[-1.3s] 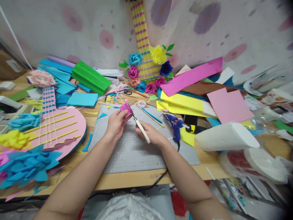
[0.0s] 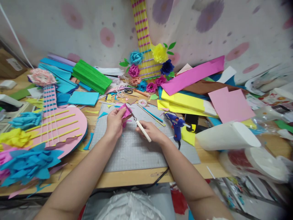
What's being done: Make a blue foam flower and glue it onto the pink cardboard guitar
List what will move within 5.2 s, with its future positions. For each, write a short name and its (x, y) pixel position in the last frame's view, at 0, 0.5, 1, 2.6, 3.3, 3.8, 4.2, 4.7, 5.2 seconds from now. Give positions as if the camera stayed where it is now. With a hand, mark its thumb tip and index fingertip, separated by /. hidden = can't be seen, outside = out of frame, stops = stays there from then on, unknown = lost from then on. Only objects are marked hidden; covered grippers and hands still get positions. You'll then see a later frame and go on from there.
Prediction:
white-handled scissors: (139, 123) (139, 123) (140, 122) (139, 123) (145, 118) (151, 114) (154, 112) (162, 111) (155, 115)
small magenta paper petal piece: (126, 111) (126, 111) (128, 112) (126, 114) (133, 108) (135, 112) (139, 121) (143, 112) (129, 104)
left hand: (128, 107)/(125, 110) (128, 106)/(124, 111) (131, 108)/(127, 112) (131, 111)/(125, 113) (138, 106)/(134, 107) (140, 113)/(137, 113) (142, 124)/(141, 123) (149, 115)/(147, 115) (133, 106)/(130, 107)
right hand: (134, 129)/(140, 132) (136, 128)/(141, 130) (137, 128)/(143, 131) (137, 129)/(144, 131) (142, 122)/(147, 126) (145, 117)/(148, 120) (142, 119)/(147, 117) (149, 112)/(152, 114) unknown

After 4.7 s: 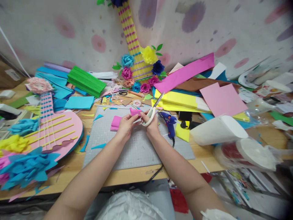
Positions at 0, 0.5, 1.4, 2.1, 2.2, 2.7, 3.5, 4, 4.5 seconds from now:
white-handled scissors: (153, 110) (147, 114) (136, 122) (137, 121) (137, 121) (137, 121) (136, 121) (136, 121) (139, 119)
small magenta paper petal piece: (136, 112) (121, 106) (124, 108) (124, 109) (124, 109) (123, 109) stops
left hand: (140, 115)/(139, 115) (124, 107)/(123, 108) (126, 109)/(125, 110) (128, 110)/(127, 110) (127, 110)/(126, 110) (127, 110)/(125, 111) stops

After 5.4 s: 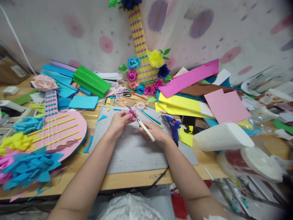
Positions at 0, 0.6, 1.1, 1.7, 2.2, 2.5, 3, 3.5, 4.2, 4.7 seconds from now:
white-handled scissors: (141, 124) (143, 124) (144, 123) (149, 115) (156, 114) (151, 113) (137, 125) (135, 124) (135, 123) (142, 121)
small magenta paper petal piece: (131, 116) (131, 117) (130, 120) (138, 126) (140, 118) (138, 119) (128, 111) stops
left hand: (135, 114)/(132, 117) (135, 116)/(131, 118) (134, 118)/(130, 120) (143, 129)/(138, 128) (146, 119)/(140, 120) (142, 119)/(138, 120) (129, 110)/(129, 110) (129, 110)/(131, 109) (127, 110)/(130, 108) (131, 110)/(129, 111)
right hand: (138, 129)/(144, 132) (140, 130)/(144, 131) (141, 129)/(147, 130) (138, 124)/(142, 121) (141, 117)/(147, 118) (142, 119)/(146, 119) (131, 134)/(137, 129) (132, 131)/(137, 127) (133, 128)/(138, 127) (138, 126)/(141, 124)

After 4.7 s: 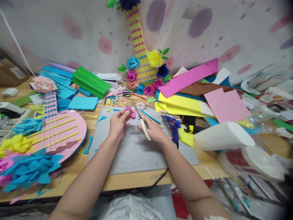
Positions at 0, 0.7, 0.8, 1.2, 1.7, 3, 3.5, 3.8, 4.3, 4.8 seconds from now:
white-handled scissors: (142, 121) (141, 125) (140, 125) (140, 126) (142, 123) (135, 124) (135, 124) (135, 124) (136, 123) (137, 122)
small magenta paper petal piece: (128, 112) (129, 116) (129, 116) (127, 117) (128, 118) (126, 112) stops
left hand: (131, 111)/(128, 112) (133, 117)/(129, 117) (132, 118)/(128, 118) (131, 119)/(127, 119) (129, 119)/(126, 120) (128, 112)/(130, 112) (127, 111)/(129, 112) (127, 112)/(128, 111) stops
right hand: (138, 126)/(141, 124) (137, 132)/(142, 129) (137, 132)/(142, 129) (137, 133)/(142, 131) (138, 129)/(143, 130) (134, 128)/(139, 125) (134, 128)/(139, 126) (134, 128)/(139, 127) (133, 127)/(139, 127) (134, 126)/(140, 127)

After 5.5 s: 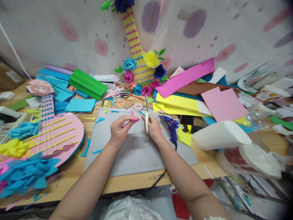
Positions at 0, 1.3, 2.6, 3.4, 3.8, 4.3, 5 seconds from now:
small magenta paper petal piece: (134, 120) (137, 126) (134, 127) (112, 118) (112, 117) (112, 118) hidden
left hand: (136, 122)/(133, 119) (137, 120)/(136, 123) (137, 126)/(131, 123) (113, 119)/(109, 112) (113, 116)/(111, 113) (113, 116)/(110, 116) (118, 124)/(122, 121)
right hand: (143, 117)/(144, 121) (139, 122)/(143, 121) (135, 124)/(141, 123) stops

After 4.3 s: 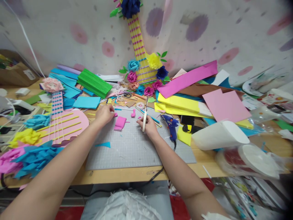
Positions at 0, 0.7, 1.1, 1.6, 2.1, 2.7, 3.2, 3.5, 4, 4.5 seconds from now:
white-handled scissors: (145, 116) (146, 115) (146, 115) (148, 114) (147, 115) (148, 115) (145, 116) (137, 124) stops
folded magenta paper rectangle: (120, 123) (120, 123) (124, 120) (133, 118) (134, 119) (134, 119) (127, 111) (120, 108) (128, 112) (128, 112)
left hand: (116, 113)/(113, 113) (120, 121)/(124, 118) (124, 120)/(123, 118) (134, 117)/(130, 116) (137, 119)/(130, 117) (136, 119)/(130, 118) (126, 112)/(123, 112) (118, 110)/(117, 109) (125, 113)/(124, 112) (125, 113)/(124, 113)
right hand: (137, 121)/(140, 120) (137, 120)/(141, 119) (137, 119)/(142, 119) (137, 120)/(141, 118) (137, 120)/(142, 118) (138, 120)/(143, 118) (137, 122)/(141, 120) (134, 134)/(139, 129) (133, 133)/(137, 132) (133, 131)/(137, 133)

